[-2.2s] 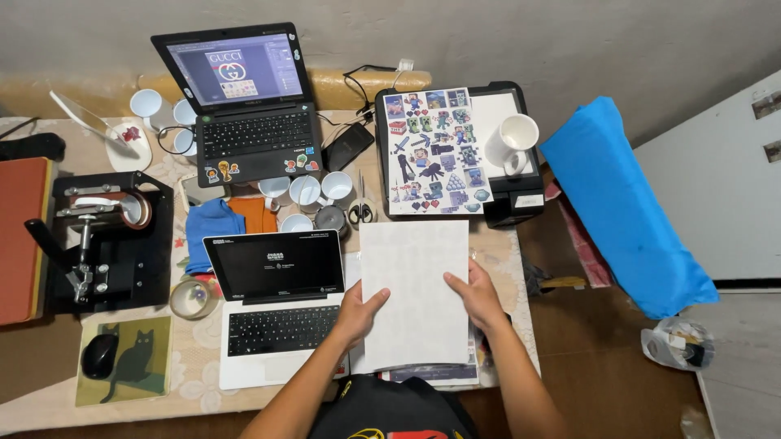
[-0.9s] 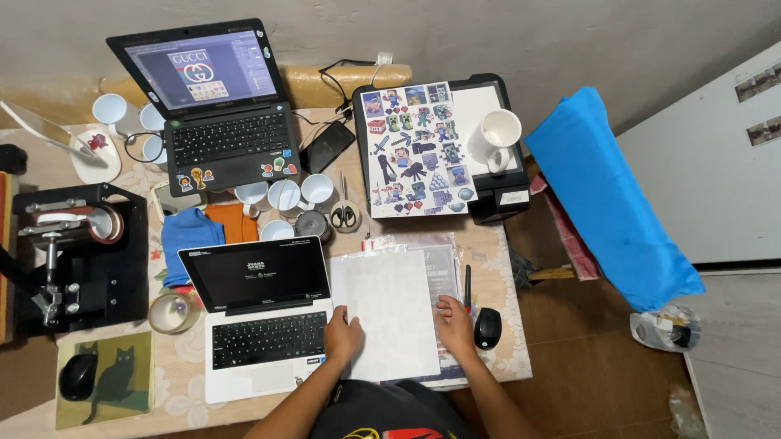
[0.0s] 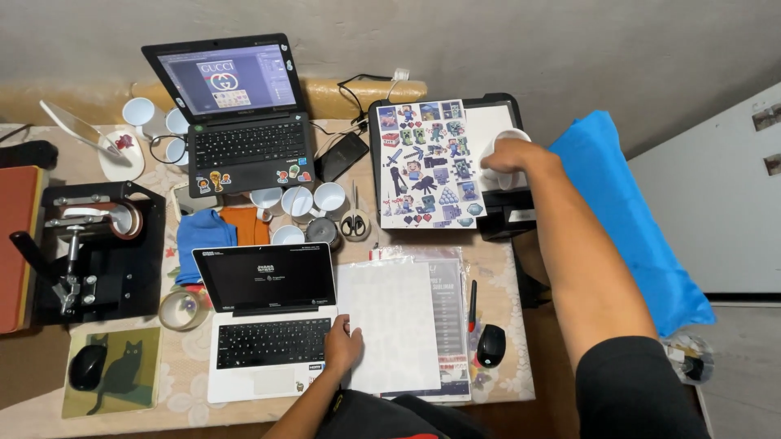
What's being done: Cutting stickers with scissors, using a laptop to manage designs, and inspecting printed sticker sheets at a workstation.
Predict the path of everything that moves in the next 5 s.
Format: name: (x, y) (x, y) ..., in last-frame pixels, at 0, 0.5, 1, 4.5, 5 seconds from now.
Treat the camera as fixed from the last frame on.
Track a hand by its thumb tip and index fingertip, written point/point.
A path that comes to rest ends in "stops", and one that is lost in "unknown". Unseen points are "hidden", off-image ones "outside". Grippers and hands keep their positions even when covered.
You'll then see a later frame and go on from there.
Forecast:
right hand: (482, 163)/(500, 160) (493, 165)/(501, 151) (504, 148)/(503, 141) (625, 287)/(628, 285) unknown

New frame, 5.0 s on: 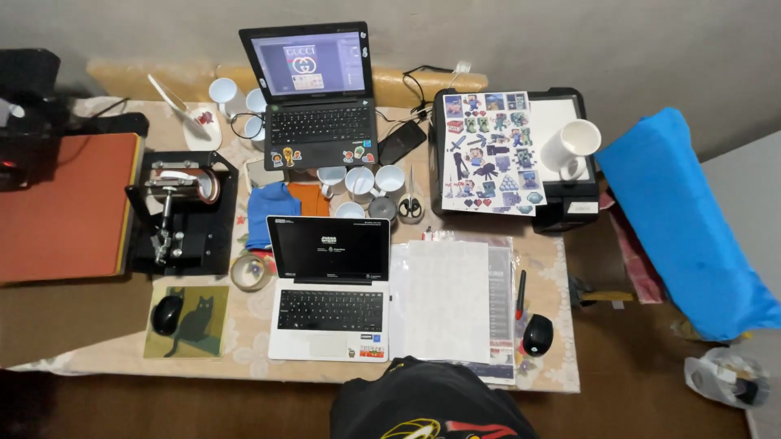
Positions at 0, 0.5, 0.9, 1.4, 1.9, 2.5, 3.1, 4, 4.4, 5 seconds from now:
white sheet with faint print showing through: (447, 301) (447, 301) (447, 301) (447, 301) (447, 301) (447, 301) (447, 301) (425, 298) (434, 300) (432, 299)
small white strip of tape: hidden (578, 302) (449, 310) (457, 291) (451, 272) (465, 280) (502, 315) (471, 308) (488, 307) hidden

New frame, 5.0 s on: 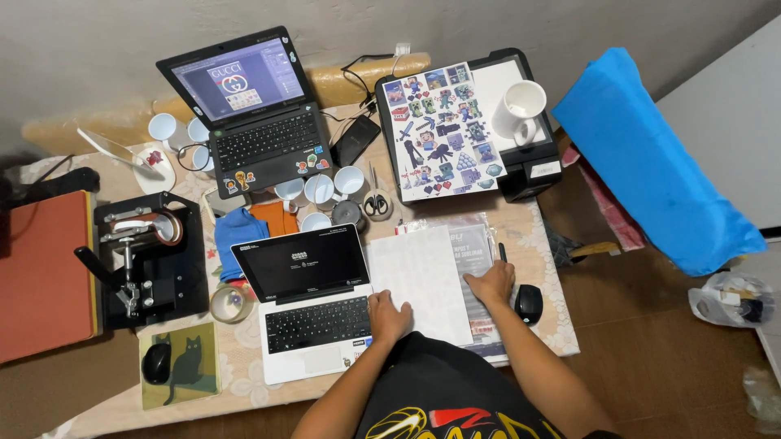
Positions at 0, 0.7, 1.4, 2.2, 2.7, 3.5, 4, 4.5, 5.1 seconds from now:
clear plastic folder with red spine: (470, 285) (471, 284) (472, 284) (470, 286) (521, 273) (404, 336) outside outside outside
left hand: (408, 305)/(390, 294) (407, 307)/(391, 295) (406, 307)/(391, 295) (405, 308)/(391, 298) (405, 308)/(389, 297) (370, 369)/(371, 350) outside outside outside
right hand: (464, 277)/(495, 264) (466, 269)/(494, 267) (456, 267)/(483, 263) (459, 282)/(469, 274) (540, 279)/(554, 274) (447, 306)/(455, 305) outside/(274, 430) outside outside

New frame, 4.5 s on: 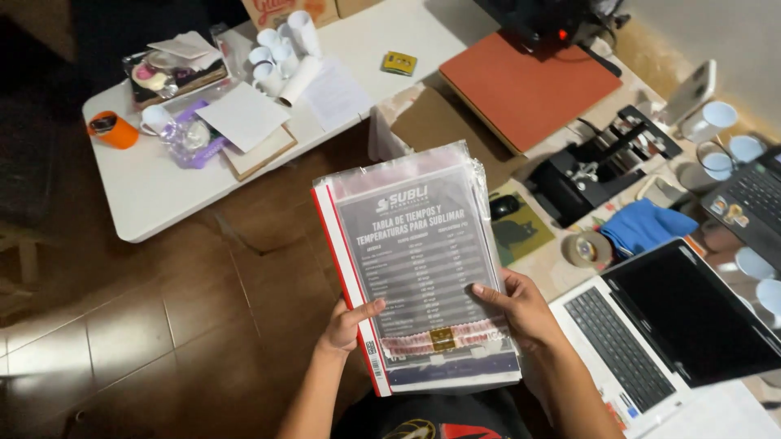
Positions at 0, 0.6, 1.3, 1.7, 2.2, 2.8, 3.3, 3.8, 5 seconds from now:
clear plastic folder with red spine: (417, 271) (366, 165) (314, 74) (270, 26) (89, 48) (120, 234) (167, 198) (170, 194) hidden
small white strip of tape: hidden hidden (434, 89) (429, 103) (398, 107) (330, 129) (304, 171) (314, 184) (553, 308)
left hand: (384, 301)/(376, 277) (344, 194)/(335, 184) (304, 91)/(295, 87) (259, 41)/(243, 47) (97, 70)/(80, 80) (141, 259)/(130, 253) (152, 202)/(155, 207) (151, 195)/(127, 203) (548, 302)/(546, 303)
right hand: (465, 286)/(468, 286) (401, 165)/(404, 168) (438, 87)/(436, 87) (433, 105)/(431, 101) (401, 105)/(398, 104) (331, 126)/(330, 125) (307, 167)/(306, 168) (316, 180)/(317, 180) (545, 308)/(553, 306)

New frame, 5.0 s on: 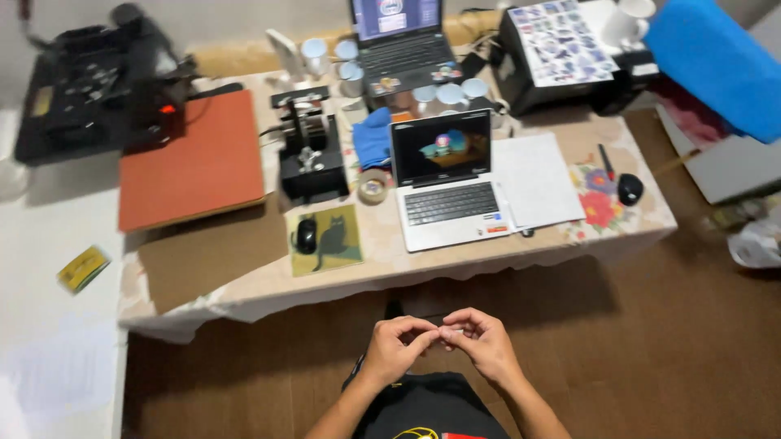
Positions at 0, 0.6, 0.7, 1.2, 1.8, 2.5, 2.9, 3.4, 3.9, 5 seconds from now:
small white strip of tape: (444, 329) (546, 310) (556, 311) (623, 284) (641, 263) (687, 224) (688, 221) (686, 223) (690, 220) (664, 240)
left hand: (437, 332)/(437, 333) (546, 308)/(548, 310) (563, 303)/(563, 306) (620, 281)/(620, 284) (634, 258)/(635, 261) (692, 221)/(688, 228) (691, 213)/(686, 222) (688, 215)/(687, 222) (694, 210)/(690, 219) (658, 244)/(662, 246)
right hand: (441, 332)/(443, 324) (544, 315)/(551, 311) (558, 315)/(565, 311) (626, 280)/(624, 279) (647, 258)/(641, 252) (688, 223)/(688, 218) (689, 224)/(687, 216) (687, 227)/(687, 218) (689, 223)/(701, 216) (673, 242)/(666, 238)

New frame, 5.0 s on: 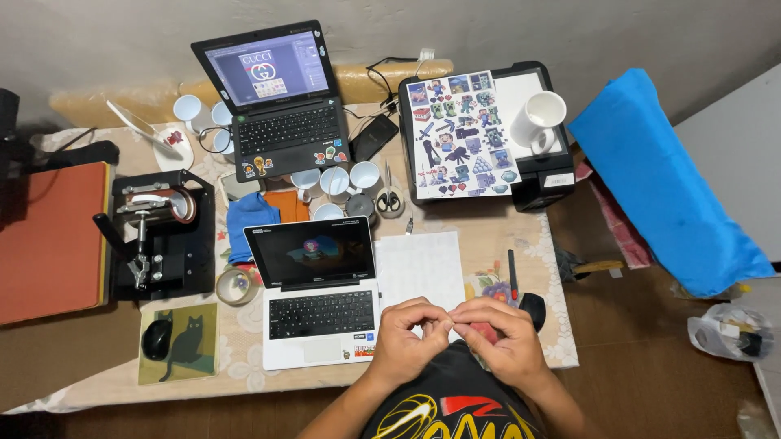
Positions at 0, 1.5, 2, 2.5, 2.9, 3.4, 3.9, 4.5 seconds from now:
white sheet with faint print showing through: (419, 280) (419, 280) (429, 281) (458, 273) (466, 288) (478, 320) (478, 306) (478, 304)
small white strip of tape: (451, 321) (439, 300) (441, 308) (488, 303) (554, 297) (545, 234) (542, 267) (532, 292)
left hand: (449, 323)/(451, 327) (400, 317)/(395, 310) (399, 285)/(384, 275) (411, 247)/(415, 237) (417, 239)/(417, 225) (422, 285)/(421, 258) (420, 303)/(417, 268) (425, 257)/(424, 261)
right hand: (456, 328)/(452, 320) (445, 295)/(458, 291) (450, 300)/(452, 283) (538, 318)/(509, 281) (563, 304)/(544, 217) (564, 235)/(546, 182) (557, 268)/(537, 209) (552, 291)/(538, 231)

